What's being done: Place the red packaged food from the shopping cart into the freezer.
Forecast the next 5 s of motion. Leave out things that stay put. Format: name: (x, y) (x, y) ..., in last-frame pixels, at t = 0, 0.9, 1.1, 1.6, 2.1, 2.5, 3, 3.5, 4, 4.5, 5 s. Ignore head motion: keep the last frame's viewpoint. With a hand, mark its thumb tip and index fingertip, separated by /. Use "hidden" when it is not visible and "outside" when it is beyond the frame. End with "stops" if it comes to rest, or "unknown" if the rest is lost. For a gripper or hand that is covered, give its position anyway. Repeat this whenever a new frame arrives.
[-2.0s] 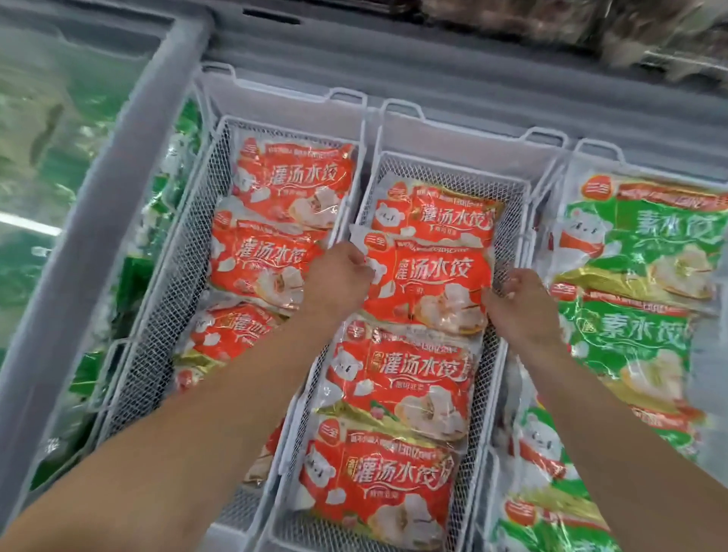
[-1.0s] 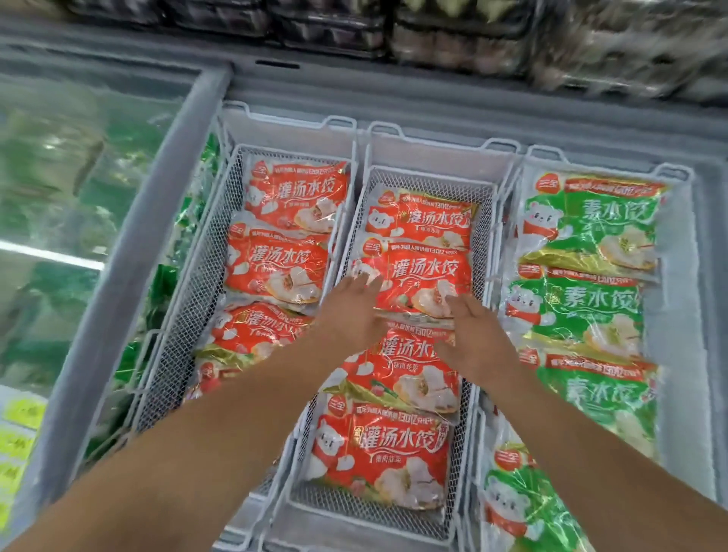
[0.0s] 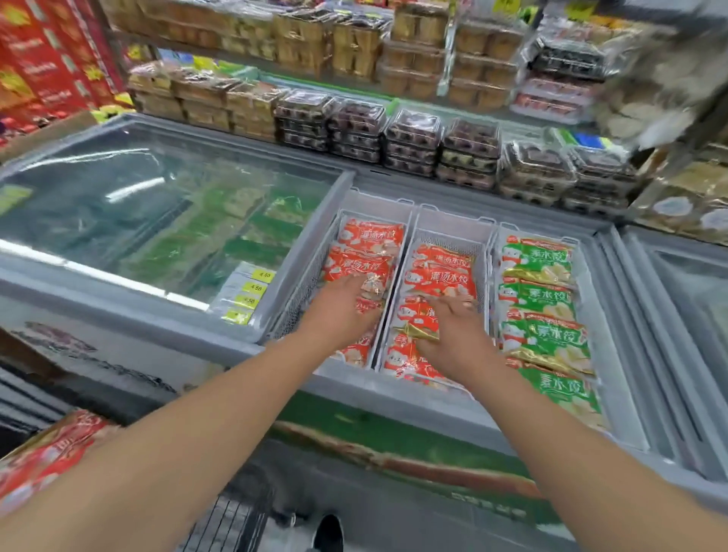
red dumpling bag with clear edges: hidden (136, 508) (136, 508) (136, 508) (136, 508) (134, 516) (147, 531) (160, 537) (162, 536) (155, 526) outside
left hand: (379, 309)/(363, 271) outside outside outside outside outside outside outside outside (38, 550)/(54, 547) outside
right hand: (416, 338)/(432, 296) outside outside outside/(101, 540) (144, 524)/(180, 503) (158, 514)/(167, 516) (193, 492)/(213, 482) (197, 496)/(190, 509) (206, 515)/(204, 514) (224, 508)/(208, 515) outside

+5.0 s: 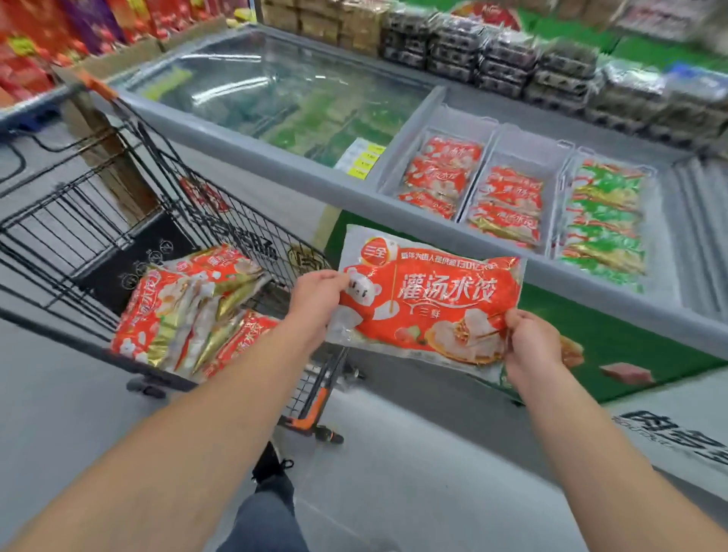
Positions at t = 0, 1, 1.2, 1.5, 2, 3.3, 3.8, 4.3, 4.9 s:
red dumpling bag with clear edges: (428, 299) (577, 214) (556, 190) (546, 180) (535, 170) (514, 174) stops
left hand: (350, 276)/(354, 281) (526, 172)/(528, 179) (505, 157)/(508, 163) (511, 146)/(509, 152) (510, 141)/(509, 138) (513, 154)/(503, 157) (523, 164)/(513, 165) (470, 196)/(458, 192) (272, 311)/(260, 312)
right hand: (503, 318)/(496, 312) (660, 224)/(655, 221) (624, 196)/(619, 194) (606, 181)/(604, 178) (583, 170)/(583, 164) (556, 154)/(557, 155) (558, 182)/(557, 177) (515, 203)/(507, 195) (324, 285)/(314, 280)

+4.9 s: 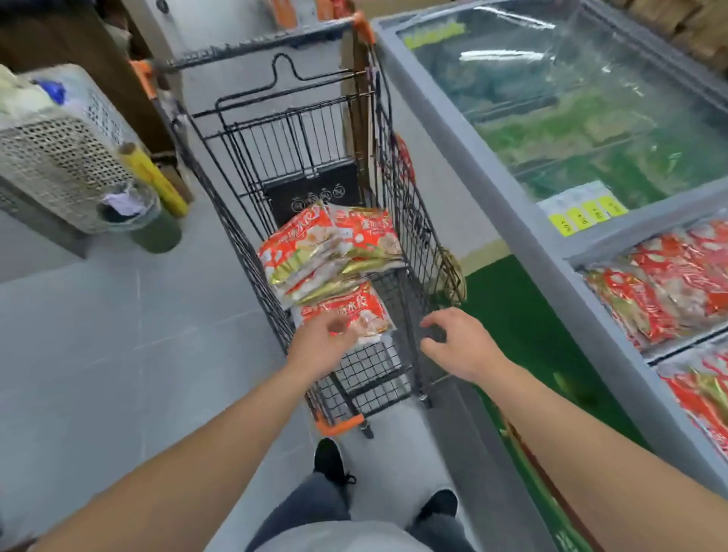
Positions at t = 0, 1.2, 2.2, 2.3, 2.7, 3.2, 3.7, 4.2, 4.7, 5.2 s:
red dumpling bag with clear edges: (345, 315) (345, 313) (371, 322) (371, 316) (384, 293) (512, 310) outside outside outside outside
left hand: (358, 328)/(352, 317) (334, 319)/(314, 319) (329, 333)/(330, 336) (329, 327)/(331, 329) (334, 290)/(333, 290) (445, 256)/(438, 263) outside outside outside outside
right hand: (424, 340)/(421, 323) (372, 312)/(374, 307) (404, 315)/(400, 314) (405, 312)/(402, 310) (433, 297)/(431, 296) (595, 364)/(588, 358) outside outside outside outside

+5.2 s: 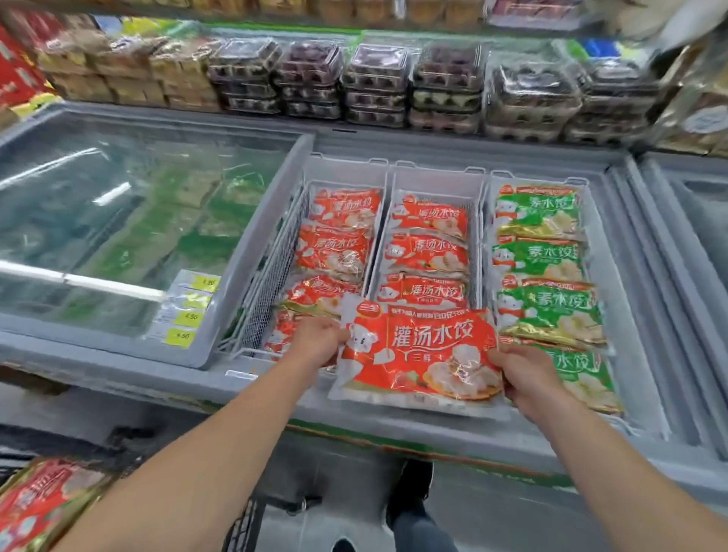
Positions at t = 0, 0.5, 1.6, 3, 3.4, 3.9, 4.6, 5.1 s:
red dumpling bag with clear edges: (419, 353) (428, 300) (422, 289) hidden hidden hidden hidden hidden
left hand: (351, 337)/(349, 341) (376, 279)/(372, 284) (397, 304)/(393, 282) outside outside outside outside outside
right hand: (482, 355)/(485, 350) (477, 298)/(476, 301) (441, 310)/(448, 295) outside outside outside (150, 546)/(160, 531) (156, 519)/(163, 511)

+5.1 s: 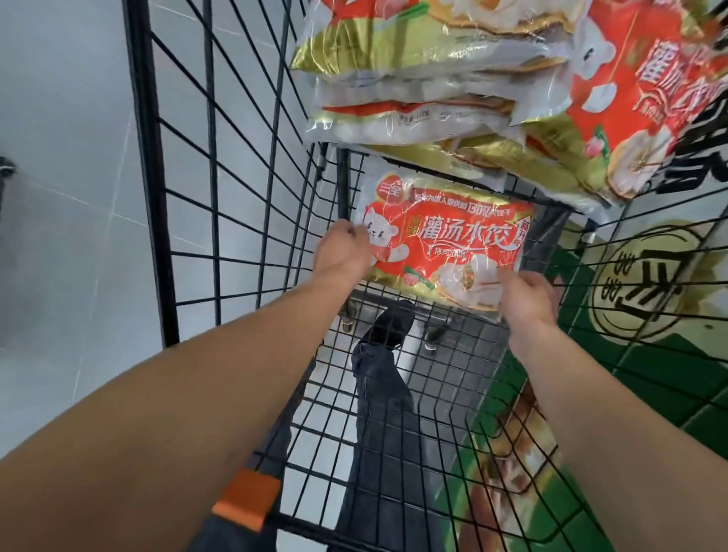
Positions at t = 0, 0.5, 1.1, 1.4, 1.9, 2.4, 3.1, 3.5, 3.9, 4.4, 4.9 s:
red and gold dumpling bag: (441, 242) (441, 289) hidden hidden hidden outside outside outside outside outside hidden
left hand: (356, 221)/(352, 224) (350, 231)/(345, 241) unknown
right hand: (500, 268)/(505, 273) (528, 304)/(521, 324) unknown

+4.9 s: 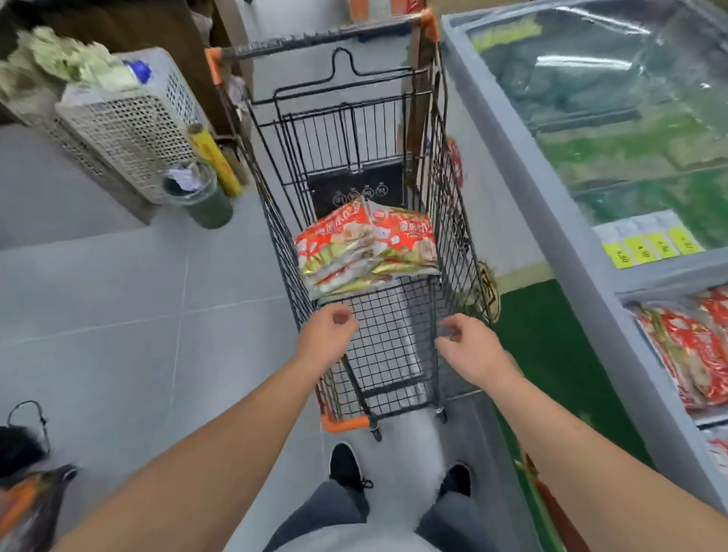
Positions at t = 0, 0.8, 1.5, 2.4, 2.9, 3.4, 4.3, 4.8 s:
red and gold dumpling bag: (336, 238) (336, 238) (336, 230) (354, 210) (358, 207) (415, 208) outside outside
left hand: (357, 318)/(354, 310) (343, 245)/(330, 239) (341, 249)/(336, 239) (319, 216)/(312, 222) (332, 212)/(325, 212) (372, 200)/(380, 185) (700, 398)/(698, 409) outside
right hand: (438, 338)/(439, 324) (392, 250)/(395, 245) (362, 226)/(366, 225) (386, 214)/(390, 214) (387, 209)/(386, 209) (455, 216)/(451, 215) outside outside

